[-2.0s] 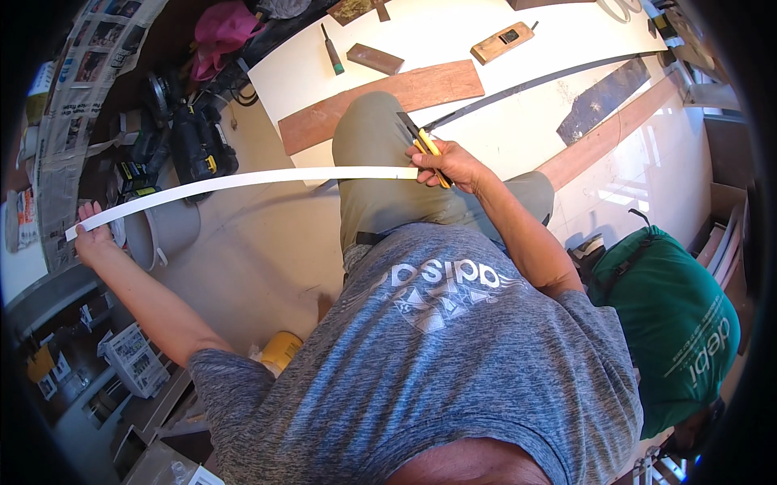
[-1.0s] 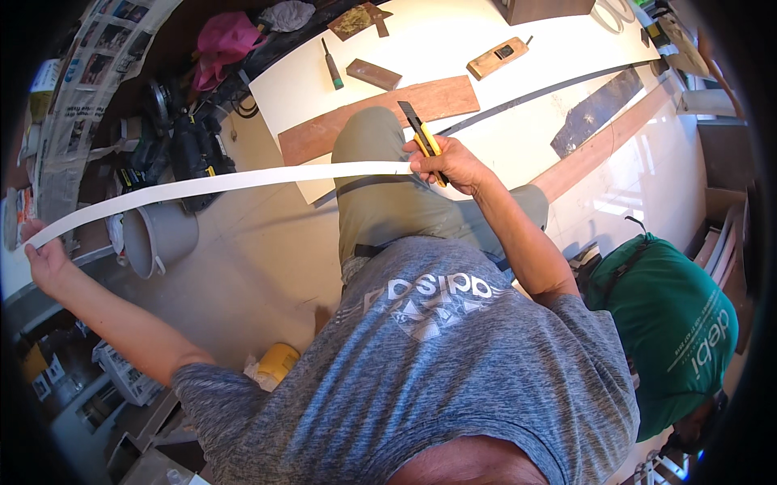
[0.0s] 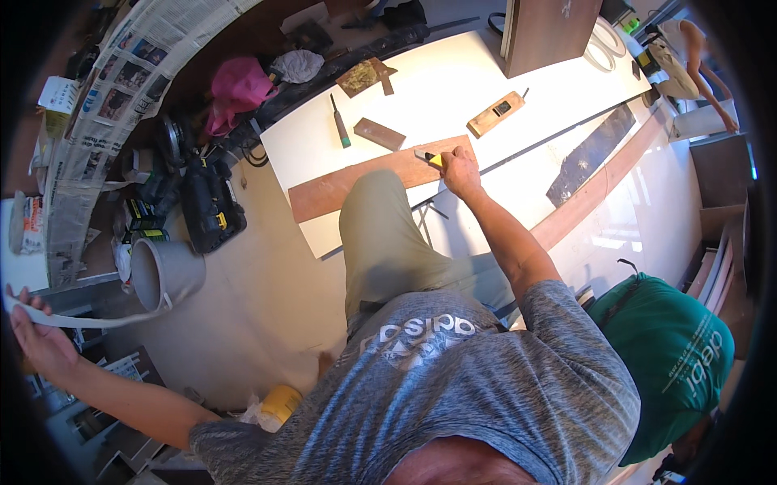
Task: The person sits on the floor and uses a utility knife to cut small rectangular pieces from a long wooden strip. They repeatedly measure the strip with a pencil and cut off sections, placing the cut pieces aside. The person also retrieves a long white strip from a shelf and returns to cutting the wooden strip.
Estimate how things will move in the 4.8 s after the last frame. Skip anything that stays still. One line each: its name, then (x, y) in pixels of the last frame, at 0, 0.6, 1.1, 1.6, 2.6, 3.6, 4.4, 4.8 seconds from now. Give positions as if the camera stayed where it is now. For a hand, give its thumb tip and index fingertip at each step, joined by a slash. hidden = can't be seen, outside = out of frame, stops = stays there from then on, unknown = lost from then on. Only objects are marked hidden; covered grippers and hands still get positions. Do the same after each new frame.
long white edging strip: (109, 323) (131, 310) (132, 286) (87, 358) hidden (75, 432) (91, 463) hidden
left hand: (27, 308)/(23, 289) (106, 273)/(109, 253) (105, 221)/(117, 216) (72, 275)/(83, 263) unknown
right hand: (444, 170)/(445, 162) (484, 214)/(497, 197) (557, 179)/(565, 176) (479, 341)/(494, 326) (151, 325)/(163, 313) unknown

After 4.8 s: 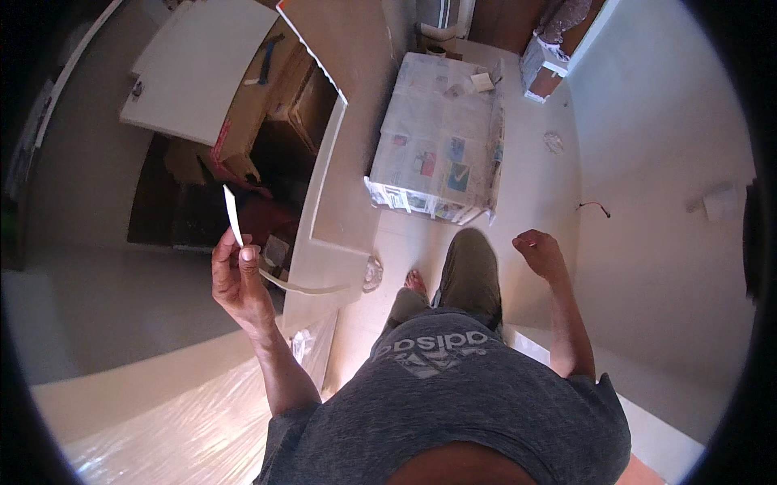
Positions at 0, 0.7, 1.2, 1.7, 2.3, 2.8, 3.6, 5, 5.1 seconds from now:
long white edging strip: (267, 276) outside outside hidden hidden hidden outside outside outside
left hand: (248, 248)/(234, 230) outside outside unknown
right hand: (515, 240)/(520, 240) (463, 111)/(477, 112) outside outside outside unknown

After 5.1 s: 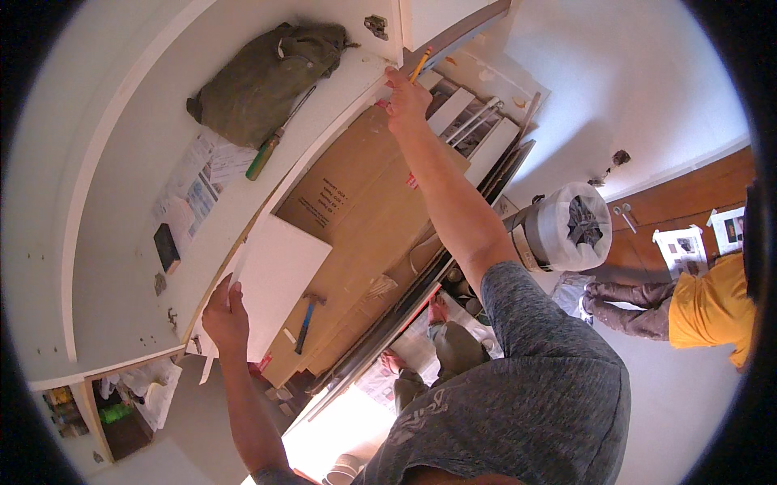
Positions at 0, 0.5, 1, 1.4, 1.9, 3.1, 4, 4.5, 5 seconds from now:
long white edging strip: (279, 194) (278, 191) (276, 195) (281, 175) (287, 162) (275, 186) (258, 218) (206, 301) (204, 333)
yellow pencil: (418, 69) (413, 66) (423, 60) (411, 85) (401, 82) hidden hidden (266, 298) (208, 345)
left hand: (235, 286)/(229, 277) (229, 284)/(225, 276) (229, 283)/(225, 276) (223, 282)/(219, 279) (207, 289)/(209, 286) (218, 289)/(217, 287) (193, 343)/(186, 344) (185, 340)/(183, 347) (184, 343)/(183, 351)
right hand: (387, 71)/(392, 77) (386, 69)/(387, 79) (388, 68)/(392, 73) (381, 84)/(374, 85) (373, 72)/(371, 83) (389, 72)/(379, 77) (450, 37)/(431, 45) (271, 273)/(262, 258) (192, 345)/(202, 336)

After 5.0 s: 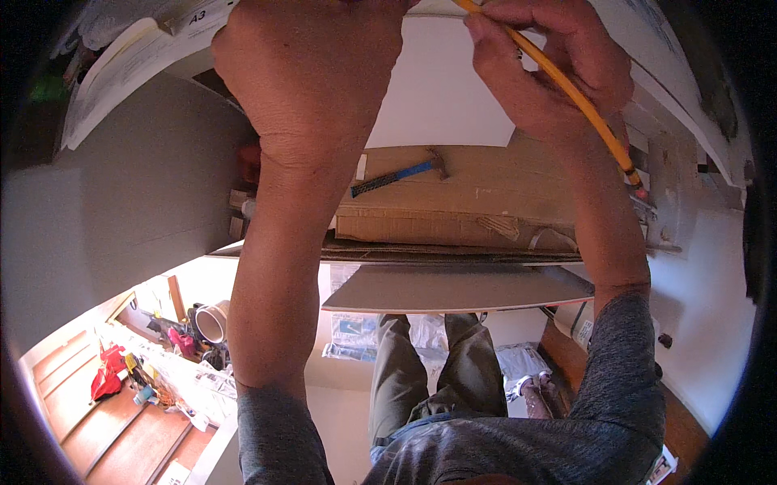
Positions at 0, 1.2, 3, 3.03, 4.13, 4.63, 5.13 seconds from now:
long white edging strip: (662, 103) (660, 92) (597, 356) (591, 354) (230, 476) (188, 455) (246, 403)
yellow pencil: (561, 82) (565, 97) hidden hidden (171, 418) (137, 358) (147, 369)
left hand: outside outside outside outside outside (164, 455)/(162, 444) (227, 376)/(232, 376)
right hand: (490, 13)/(479, 36) (488, 45)/(488, 43) (706, 188)/(703, 179) (707, 190)/(701, 183) (243, 299)/(253, 303) (199, 265)/(205, 262) (165, 294)/(166, 287)

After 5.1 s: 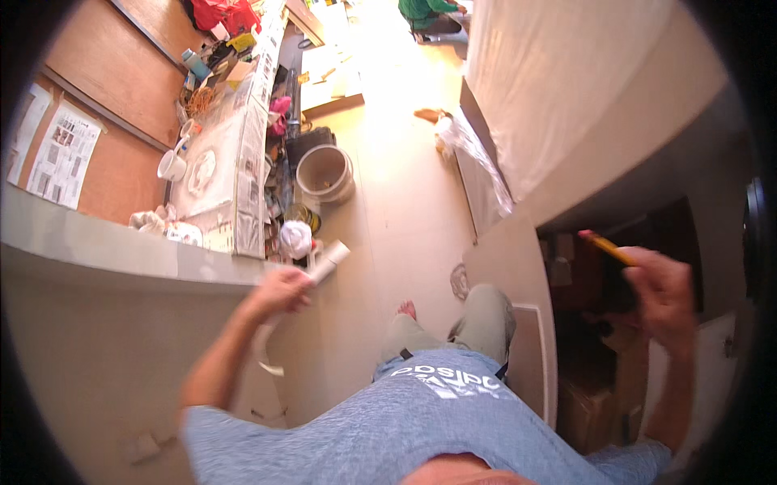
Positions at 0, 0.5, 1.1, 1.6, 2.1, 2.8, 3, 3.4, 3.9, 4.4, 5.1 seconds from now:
long white edging strip: (267, 327) (274, 172) (293, 19) (299, 1) (316, 18) (335, 41) (337, 48) (339, 55) (338, 56) (339, 59) (339, 52)
yellow utility knife: hidden hidden (344, 56) (344, 56) (344, 56) (344, 64) (346, 60) (355, 59) (350, 57) (356, 63) (363, 64)
yellow pencil: (613, 251) (426, 170) (355, 42) (368, 29) (362, 30) (327, 38) stops
left hand: (309, 278)/(309, 285) (319, 205)/(323, 208) (311, 81)/(313, 86) (310, 48)/(311, 51) (319, 51)/(318, 54) (345, 66)/(342, 67) (345, 67)/(343, 69) (347, 74)/(344, 73) (344, 79)/(342, 78) (345, 82)/(342, 85) (330, 79)/(325, 89)
right hand: (636, 270)/(628, 258) (456, 195)/(462, 205) (386, 68)/(392, 73) (394, 52)/(400, 58) (382, 44)/(384, 46) (348, 65)/(345, 64) (350, 61)/(349, 60) (357, 63)/(360, 63) (351, 60)/(352, 60) (357, 66)/(358, 66) (365, 66)/(368, 68)

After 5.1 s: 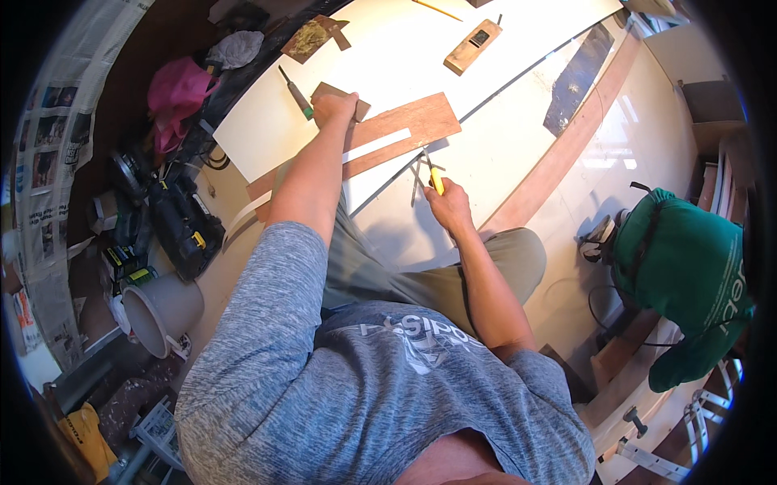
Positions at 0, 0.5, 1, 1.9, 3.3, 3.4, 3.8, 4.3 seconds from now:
yellow utility knife: (435, 177) (426, 159) (414, 161) stops
small brown rectangular block: (341, 102) (377, 138) (383, 143) stops
left hand: (358, 97)/(327, 106) (391, 145)/(354, 130) (382, 179)/(367, 108) (387, 179)/(368, 109) (385, 180)/(377, 111) (385, 180)/(376, 111) (386, 181)/(376, 112) (390, 174)/(378, 112)
right hand: (428, 188)/(433, 190) (407, 167)/(415, 177) (392, 167)/(396, 172) (398, 166)/(399, 171) stops

